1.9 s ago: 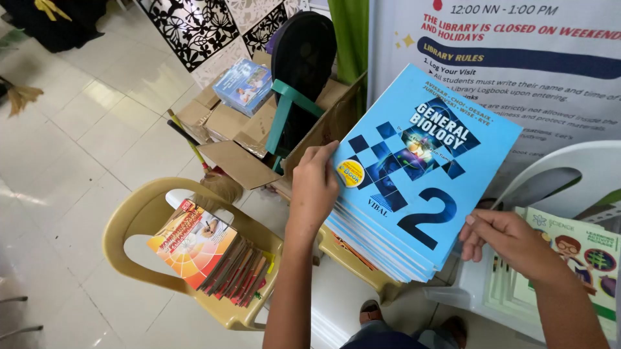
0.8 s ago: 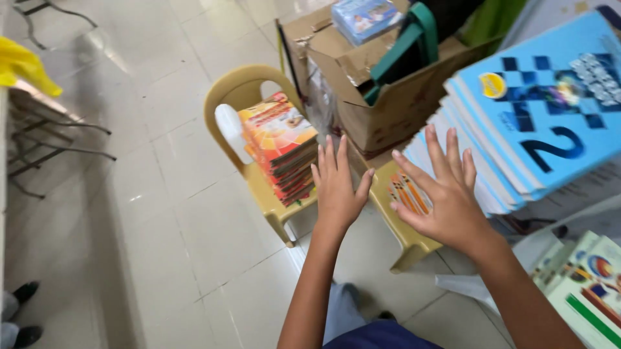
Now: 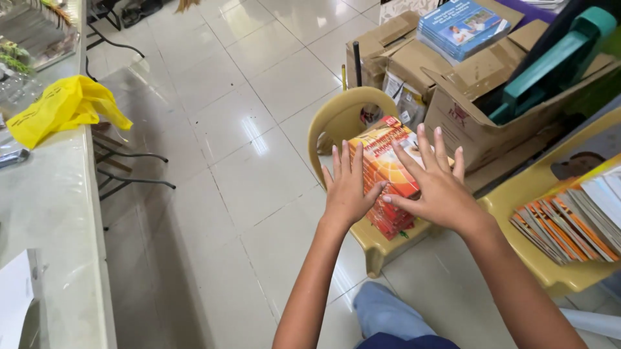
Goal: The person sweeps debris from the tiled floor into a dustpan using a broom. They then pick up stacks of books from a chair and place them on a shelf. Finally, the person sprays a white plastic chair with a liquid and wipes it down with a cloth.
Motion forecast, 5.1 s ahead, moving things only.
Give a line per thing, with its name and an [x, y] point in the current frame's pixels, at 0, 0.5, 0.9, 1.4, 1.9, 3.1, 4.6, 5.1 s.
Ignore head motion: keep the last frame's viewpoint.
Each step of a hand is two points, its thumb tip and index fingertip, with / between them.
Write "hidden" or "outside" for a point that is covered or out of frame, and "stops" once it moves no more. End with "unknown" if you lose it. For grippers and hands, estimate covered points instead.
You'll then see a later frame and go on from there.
straw broom with yellow handle: [343, 80] [343, 80] [343, 80] [343, 80] [343, 80] [349, 122] hidden hidden
left hand: [386, 184]/[357, 143] [332, 124]/[319, 93] [307, 77]/[297, 52] [323, 55]/[321, 34] [345, 61]/[342, 49] [353, 107]/[350, 111] unknown
right hand: [388, 201]/[395, 145] [339, 112]/[352, 73] [307, 72]/[321, 42] [320, 38]/[343, 16] [349, 41]/[363, 27] [362, 46]/[364, 45] unknown

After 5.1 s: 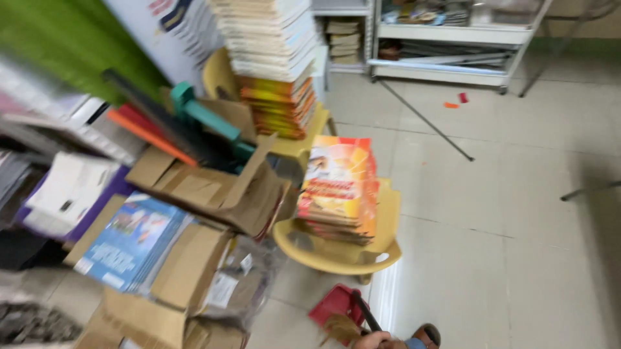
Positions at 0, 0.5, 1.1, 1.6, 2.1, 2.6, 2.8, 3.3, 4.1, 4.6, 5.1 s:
straw broom with yellow handle: hidden [449, 280] [483, 176] [494, 147] [503, 165] [423, 137] [434, 122] [487, 92] [525, 56] [486, 65] [474, 68]
red dustpan with black handle: hidden [423, 283] [432, 214] [415, 187] [392, 183] [378, 178] [379, 177] [400, 156] [451, 103] [432, 100] [414, 104]
orange paper scrap: [450, 105] [450, 105] [450, 105] [450, 105] [450, 105] [450, 105] [450, 105] [450, 105] [464, 67] [477, 32] [453, 44]
red paper scrap: [463, 97] [463, 97] [463, 97] [463, 97] [463, 97] [463, 97] [463, 97] [463, 97] [463, 97] [463, 73] [444, 81]

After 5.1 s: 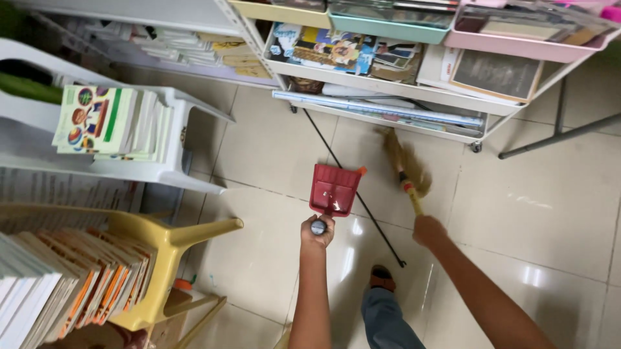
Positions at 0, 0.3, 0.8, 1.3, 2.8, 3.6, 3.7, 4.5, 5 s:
straw broom with yellow handle: [408, 185] [372, 200] [364, 210] [372, 175] [364, 150] [282, 141] [268, 149] [321, 146] [316, 166]
red dustpan with black handle: [334, 191] [306, 194] [292, 194] [279, 179] [311, 161] [276, 156] [277, 159] [276, 150] [272, 167]
thin black rod: [358, 195] [358, 195] [358, 195] [348, 182] [346, 127] stops
orange paper scrap: [362, 172] [350, 173] [333, 175] [335, 156] stops
red paper scrap: [377, 164] [360, 171] [331, 184] [324, 183] stops
left hand: [315, 215]/[320, 214] [293, 225]/[303, 219] [276, 218]/[284, 214] [274, 204]/[277, 201] [300, 194]/[308, 187] [283, 175]/[289, 179] [280, 171]/[292, 160] [290, 204]/[294, 203] [283, 207]/[285, 210]
right hand: [422, 229]/[428, 225] [417, 248]/[412, 237] [394, 241]/[397, 231] [401, 229]/[407, 212] [411, 184]/[404, 173] [314, 188]/[310, 181] [292, 188]/[288, 179] [381, 203]/[378, 194] [344, 192]/[347, 197]

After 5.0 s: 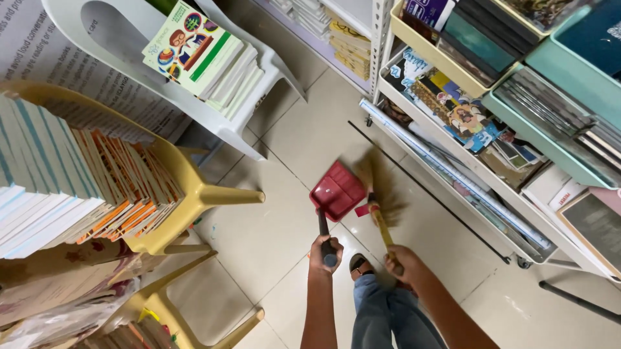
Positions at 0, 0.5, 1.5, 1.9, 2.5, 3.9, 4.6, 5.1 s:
straw broom with yellow handle: [375, 207] [359, 200] [305, 151] [280, 92] [315, 101] outside outside outside
red dustpan with black handle: [338, 192] [311, 205] [262, 205] [285, 155] [279, 147] hidden outside [249, 13]
left hand: [329, 237]/[328, 238] [302, 241]/[304, 242] [262, 237]/[264, 232] [279, 180]/[280, 179] [284, 157]/[287, 153] unknown
right hand: [388, 247]/[388, 255] [371, 240]/[373, 246] [348, 192]/[351, 191] [317, 121]/[320, 125] [370, 113]/[370, 121] outside outside outside

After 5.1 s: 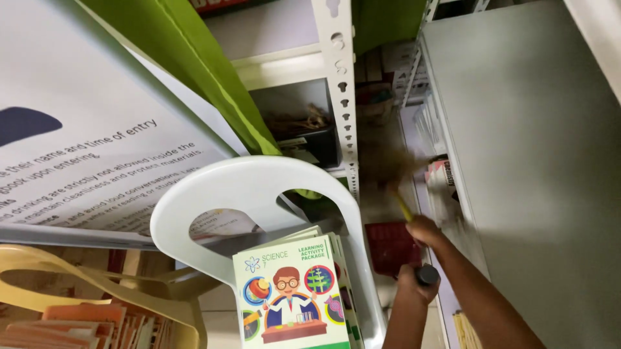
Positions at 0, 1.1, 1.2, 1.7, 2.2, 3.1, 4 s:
straw broom with yellow handle: [393, 187] [413, 274] [418, 260] [408, 318] outside outside outside
red dustpan with black handle: [393, 249] [411, 314] [412, 316] outside outside outside outside
left hand: [415, 255]/[418, 257] outside outside outside outside outside outside
right hand: [412, 224]/[411, 224] [455, 286]/[457, 296] [462, 280]/[464, 289] outside outside outside outside

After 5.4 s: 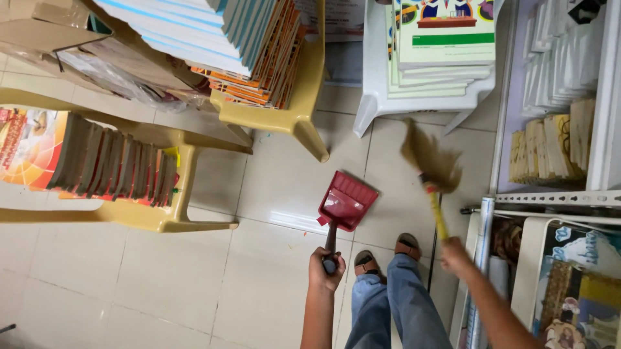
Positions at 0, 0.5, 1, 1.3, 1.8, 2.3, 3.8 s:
straw broom with yellow handle: [431, 189] [423, 206] [379, 217] [355, 239] [404, 229] [338, 256] [318, 293]
red dustpan with black handle: [346, 203] [329, 226] [298, 265] [284, 290] [278, 285] [276, 280] [257, 301]
orange paper scrap: [343, 207] [343, 207] [343, 207] [343, 207] [343, 207] hidden [303, 258]
red paper scrap: [323, 220] [323, 220] [323, 220] [323, 220] [323, 220] [323, 220] [285, 261]
left hand: [326, 250]/[330, 251] [312, 272]/[315, 272] [278, 319]/[282, 318] [267, 324]/[269, 318] [254, 314]/[255, 314] [252, 305]/[255, 304] [245, 323]/[249, 323]
right hand: [444, 240]/[445, 244] [450, 276]/[452, 271] [395, 263]/[396, 270] [395, 284]/[394, 287] [431, 284]/[434, 279] [357, 306]/[362, 288] [379, 339]/[378, 325]

